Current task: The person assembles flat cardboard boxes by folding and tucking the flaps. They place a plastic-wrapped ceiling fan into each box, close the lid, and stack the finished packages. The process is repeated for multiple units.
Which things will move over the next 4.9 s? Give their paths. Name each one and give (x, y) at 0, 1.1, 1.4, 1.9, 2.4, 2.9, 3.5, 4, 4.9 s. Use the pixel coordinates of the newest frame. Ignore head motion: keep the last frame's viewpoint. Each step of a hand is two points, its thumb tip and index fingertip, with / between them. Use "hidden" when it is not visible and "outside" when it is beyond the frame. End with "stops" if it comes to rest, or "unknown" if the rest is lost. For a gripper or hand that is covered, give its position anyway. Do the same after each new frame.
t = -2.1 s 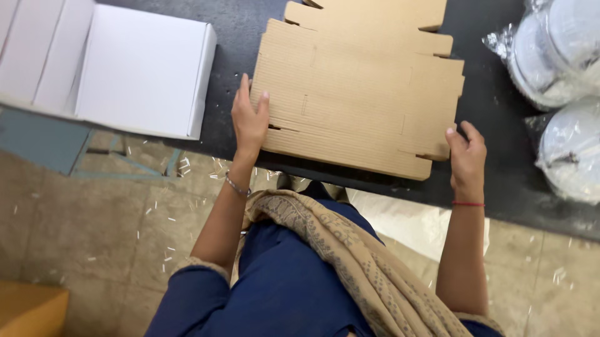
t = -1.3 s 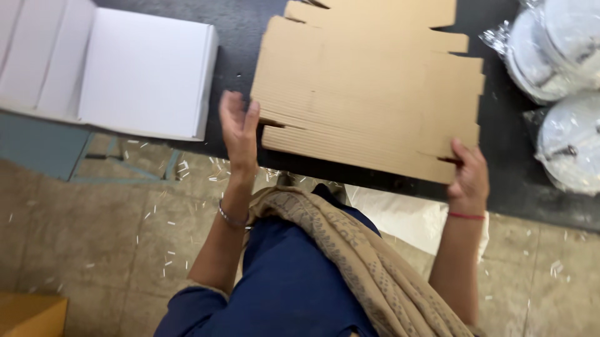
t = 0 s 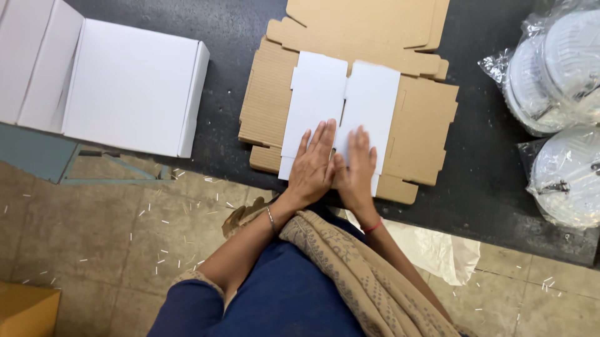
white and brown cardboard box: (345, 89) (349, 87) (348, 91) (352, 104) (344, 120) (344, 119) (351, 106) (355, 95) (383, 102)
left hand: (338, 155)/(332, 121) (317, 76)/(316, 50) (327, 83)/(326, 65) (305, 27)/(310, 50) (214, 145)/(230, 146) (298, 185)/(302, 162) (228, 106)/(248, 90) (295, 17)/(320, 28) (332, 82)/(322, 60)
right hand: (337, 154)/(355, 129) (386, 101)/(410, 77) (373, 99)/(387, 82) (428, 55)/(402, 76) (475, 188)/(445, 180) (344, 220)/(348, 202) (360, 173)/(349, 167) (358, 174)/(349, 168) (358, 174)/(335, 156)

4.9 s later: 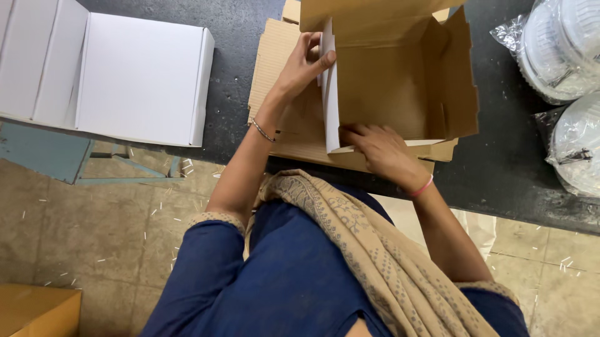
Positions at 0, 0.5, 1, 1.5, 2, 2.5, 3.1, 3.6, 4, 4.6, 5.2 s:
white and brown cardboard box: (389, 75) (398, 74) (407, 75) (397, 79) (414, 65) (399, 66) (373, 60) (372, 63) (393, 60) (391, 59) (388, 43)
left hand: (335, 57)/(324, 37) (354, 51)/(336, 33) (369, 60)/(345, 31) (344, 63)/(335, 35) (378, 138)/(377, 123) (377, 111)/(368, 102) (293, 49)/(317, 13) (370, 133)/(372, 126) (355, 104)/(349, 102) (362, 120)/(355, 117) (360, 89)/(355, 71)
right hand: (368, 151)/(342, 134) (369, 144)/(358, 127) (365, 146)/(364, 123) (350, 143)/(372, 120) (409, 128)/(403, 113) (393, 121)/(394, 115) (373, 131)/(360, 109) (425, 108)/(422, 104) (432, 115)/(424, 97) (422, 112)/(406, 108) (413, 86)/(404, 63)

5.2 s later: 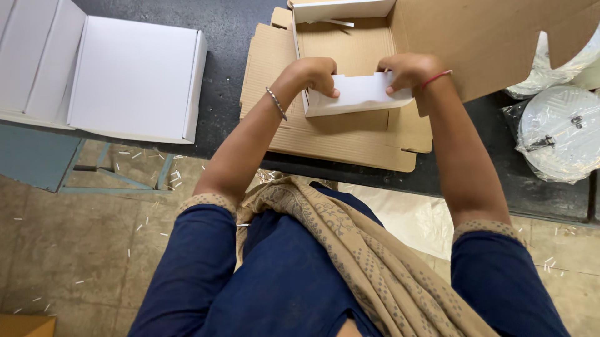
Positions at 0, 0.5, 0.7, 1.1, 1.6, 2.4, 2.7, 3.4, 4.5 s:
white and brown cardboard box: (361, 51) (354, 58) (353, 56) (351, 56) (359, 47) (364, 43) (352, 56) (380, 79) (373, 82)
plastic-wrapped round white fan: (550, 30) (550, 30) (550, 30) (550, 30) (550, 30) (550, 30) (550, 30) (550, 30) outside
left hand: (336, 97)/(330, 79) (346, 109)/(335, 104) (347, 108)/(335, 103) (342, 105)/(335, 103) (339, 99)/(337, 96) (348, 91)/(343, 88) (352, 112)/(351, 105) (317, 101)/(314, 68) (307, 78)/(298, 74)
right hand: (389, 92)/(378, 70) (364, 109)/(364, 94) (358, 110)/(361, 93) (366, 104)/(368, 98) (386, 84)/(389, 78) (361, 109)/(361, 106) (356, 182)/(351, 186) (341, 100)/(339, 108) (567, 61)/(598, 41)

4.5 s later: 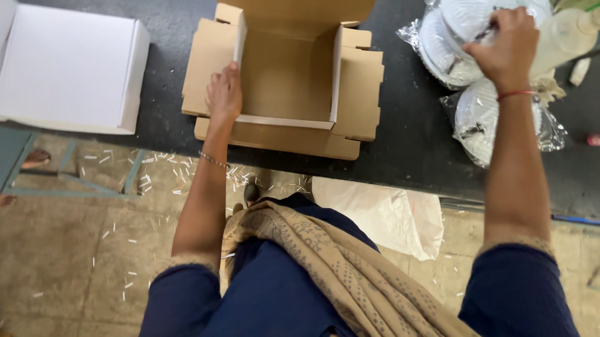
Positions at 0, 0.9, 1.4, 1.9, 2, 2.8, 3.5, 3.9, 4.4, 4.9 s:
white and brown cardboard box: (289, 66) (272, 34) (272, 34) (276, 43) (273, 44) (282, 59) (267, 10) (270, 7) (267, 0) outside
plastic-wrapped round white fan: (492, 21) (287, 55) (283, 70) (283, 70) (283, 70) hidden hidden hidden hidden hidden
left hand: (235, 65)/(232, 64) (194, 44)/(171, 29) outside unknown
right hand: (470, 49)/(491, 29) (290, 100)/(284, 69) outside outside (349, 2)/outside (323, 129)/(327, 87) (357, 4)/outside outside outside outside

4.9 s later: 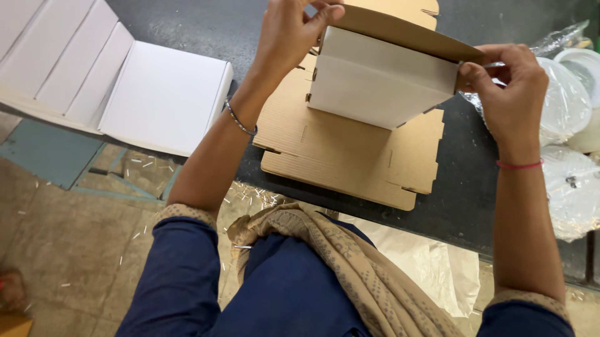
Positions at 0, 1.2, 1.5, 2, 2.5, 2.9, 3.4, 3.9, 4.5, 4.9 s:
white and brown cardboard box: (377, 75) (380, 78) (383, 78) (388, 86) (349, 139) (349, 146) (191, 77) (173, 78) (144, 80) (144, 80)
left hand: (343, 10)/(336, 3) (313, 71)/(309, 65) (286, 80)/(286, 79) (292, 89)/(292, 88) (266, 150)/(292, 142) (295, 171)/(289, 150) (173, 128)/(110, 124) (213, 141)/(153, 115) (241, 151)/(233, 134) (253, 132)/(244, 121)
right hand: (466, 66)/(471, 57) (453, 82)/(455, 76) (451, 82)/(456, 72) (450, 89)/(458, 76) (464, 126)/(445, 125) (399, 151)/(386, 147) (243, 79)/(250, 77) (213, 83)/(218, 76) (360, 146)/(368, 133) (324, 204)/(325, 187)

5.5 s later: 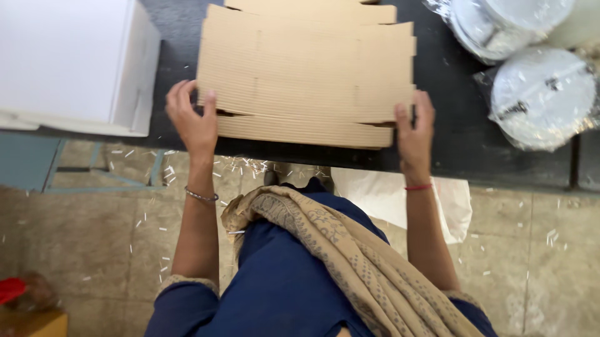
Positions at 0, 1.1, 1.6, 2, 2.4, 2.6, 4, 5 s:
white and brown cardboard box: (307, 64) (311, 47) (319, 49) (315, 45) (315, 44) (317, 56) (305, 56) (319, 77)
left hand: (211, 93)/(195, 84) (300, 101)/(291, 83) (263, 32)/(248, 24) (277, 45)/(277, 23) (280, 12)/(276, 14) outside/(265, 10) (269, 129)/(261, 103) (234, 31)/(265, 50)
right hand: (401, 105)/(417, 90) (322, 98)/(331, 82) (362, 44)/(375, 37) (346, 54)/(364, 22) (337, 25)/(346, 27) outside/(356, 16) (316, 134)/(305, 126) (331, 121)/(328, 112)

